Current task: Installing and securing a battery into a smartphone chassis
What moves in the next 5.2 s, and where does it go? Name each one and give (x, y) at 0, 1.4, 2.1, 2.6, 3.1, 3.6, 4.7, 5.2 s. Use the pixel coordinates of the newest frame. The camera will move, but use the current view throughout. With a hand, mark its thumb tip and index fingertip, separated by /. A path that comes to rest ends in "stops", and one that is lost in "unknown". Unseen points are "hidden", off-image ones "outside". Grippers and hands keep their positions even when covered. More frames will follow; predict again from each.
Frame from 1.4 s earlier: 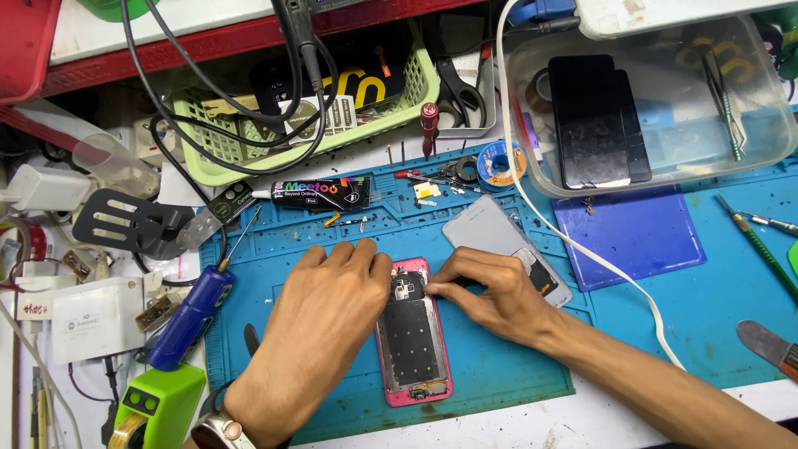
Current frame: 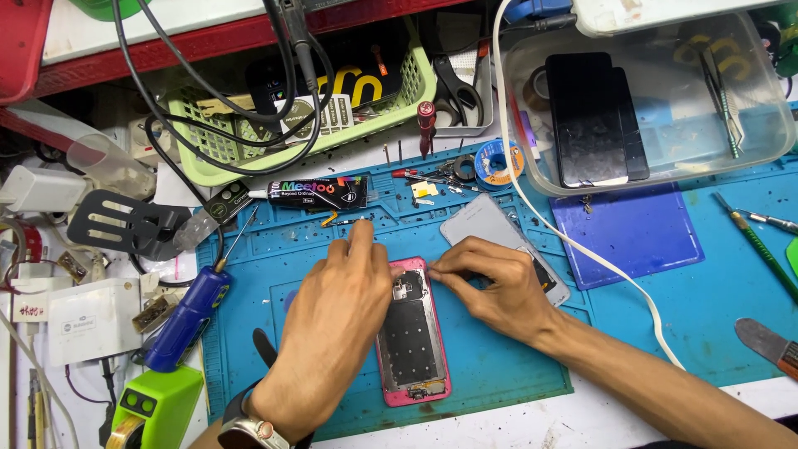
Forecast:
left hand: (350, 274)/(363, 277) (357, 298)/(385, 281) (358, 293)/(381, 282) (358, 291)/(380, 280) (373, 281)/(368, 283) (350, 290)/(371, 288) (386, 279)/(397, 274) (385, 278)/(401, 278)
right hand: (430, 277)/(432, 272) (451, 262)/(439, 270) (431, 276)/(441, 275) (430, 280)/(455, 281) (440, 266)/(444, 266) (443, 267)/(433, 264) (423, 289)/(423, 276) (430, 281)/(426, 276)

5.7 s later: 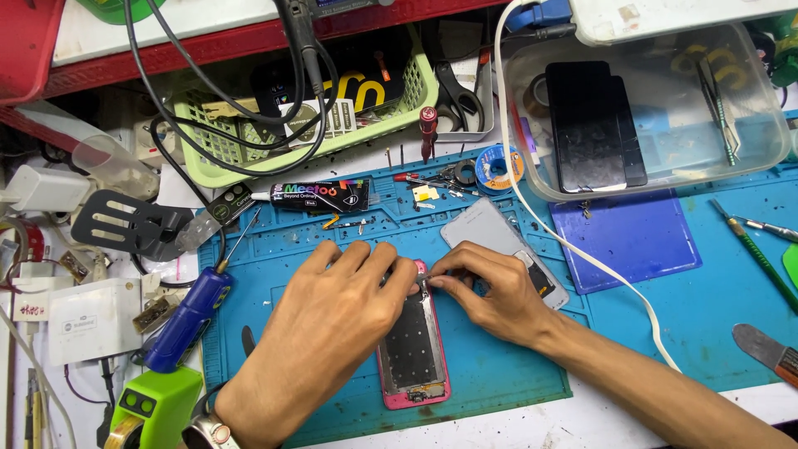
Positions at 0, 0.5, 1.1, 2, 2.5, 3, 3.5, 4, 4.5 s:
left hand: (387, 277)/(393, 281) (380, 282)/(390, 286) (333, 283)/(349, 282) (334, 293)/(361, 274) (348, 288)/(366, 268) (330, 295)/(364, 266) (336, 294)/(365, 272) (337, 288)/(361, 273) (329, 280)/(349, 271)

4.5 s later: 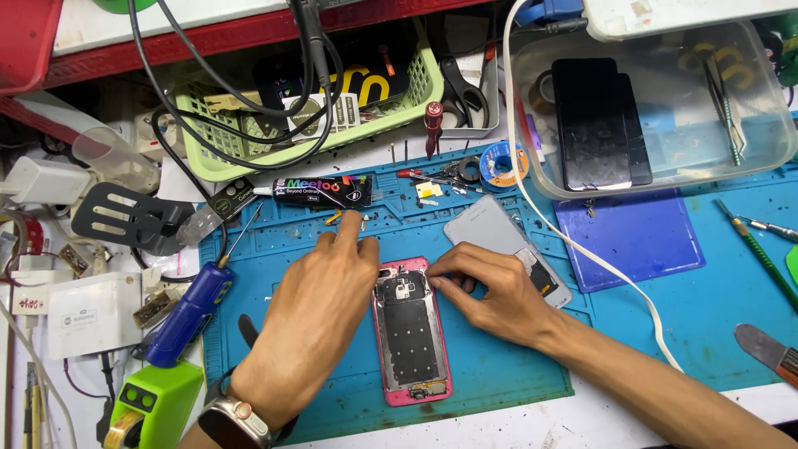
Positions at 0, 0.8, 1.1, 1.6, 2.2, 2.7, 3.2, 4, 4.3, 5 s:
left hand: (333, 276)/(352, 266) (399, 281)/(387, 276) (386, 281)/(385, 277) (384, 282)/(381, 279) (370, 286)/(382, 279) (368, 286)/(380, 280) (374, 288)/(387, 285) (351, 277)/(366, 278) (353, 276)/(369, 278) (347, 287)/(384, 264)

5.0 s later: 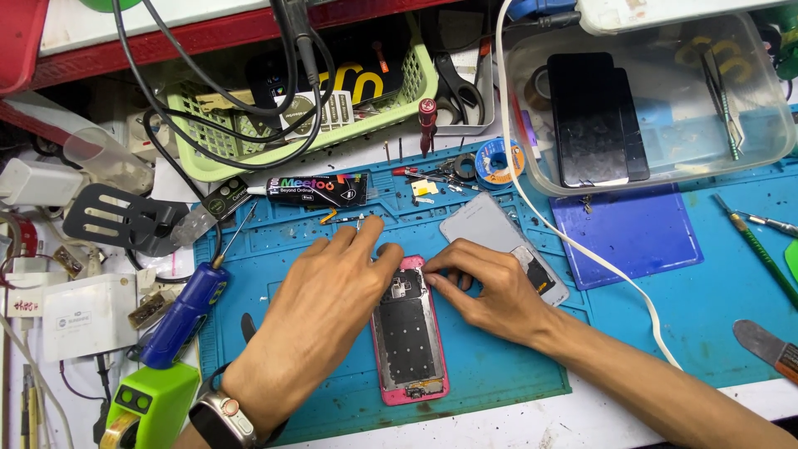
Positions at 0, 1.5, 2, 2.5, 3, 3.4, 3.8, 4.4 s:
left hand: (341, 287)/(379, 264) (308, 296)/(339, 280) (313, 293)/(344, 281) (312, 298)/(346, 282) (315, 294)/(348, 279) (317, 296)/(349, 282) (317, 311)/(364, 278) (328, 292)/(349, 279)

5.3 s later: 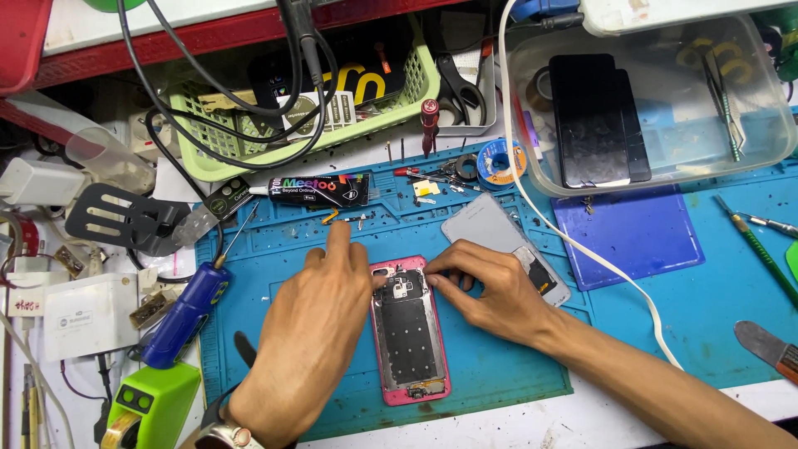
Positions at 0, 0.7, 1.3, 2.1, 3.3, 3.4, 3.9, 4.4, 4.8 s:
left hand: (379, 280)/(346, 277) (323, 290)/(347, 281) (413, 287)/(384, 285) (365, 294)/(393, 279) (374, 286)/(387, 281) (379, 281)/(385, 281) (379, 288)/(388, 281) stops
right hand: (427, 282)/(424, 274) (427, 282)/(424, 274) (423, 295)/(422, 282) (423, 298)/(427, 285) (428, 287)/(429, 287) stops

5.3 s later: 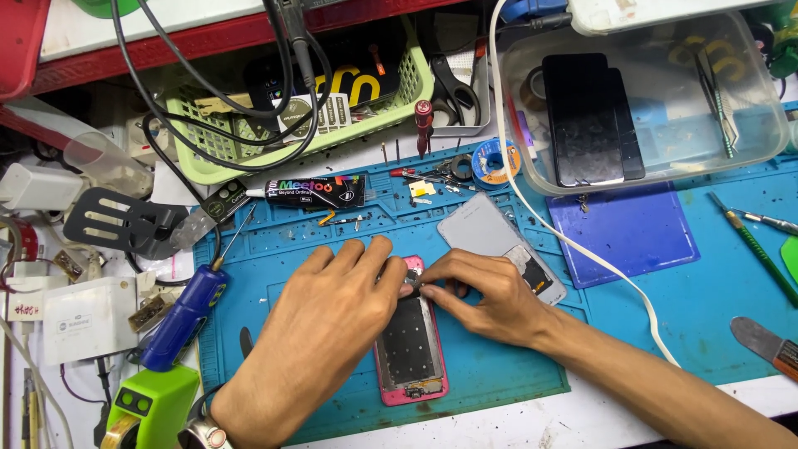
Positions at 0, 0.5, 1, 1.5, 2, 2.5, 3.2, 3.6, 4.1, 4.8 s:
left hand: (364, 291)/(384, 281) (367, 289)/(381, 278) (359, 287)/(377, 279) (384, 283)/(377, 285) (367, 284)/(379, 281) (376, 276)/(394, 278) (383, 270)/(404, 267) (404, 257)/(391, 266) (398, 265)/(409, 266) (398, 263)/(408, 267)
right hand: (421, 290)/(419, 284) (425, 284)/(420, 282) (423, 286)/(421, 282) (424, 286)/(424, 281) (424, 282)/(422, 279) (424, 282)/(421, 275) (433, 268)/(430, 261) stops

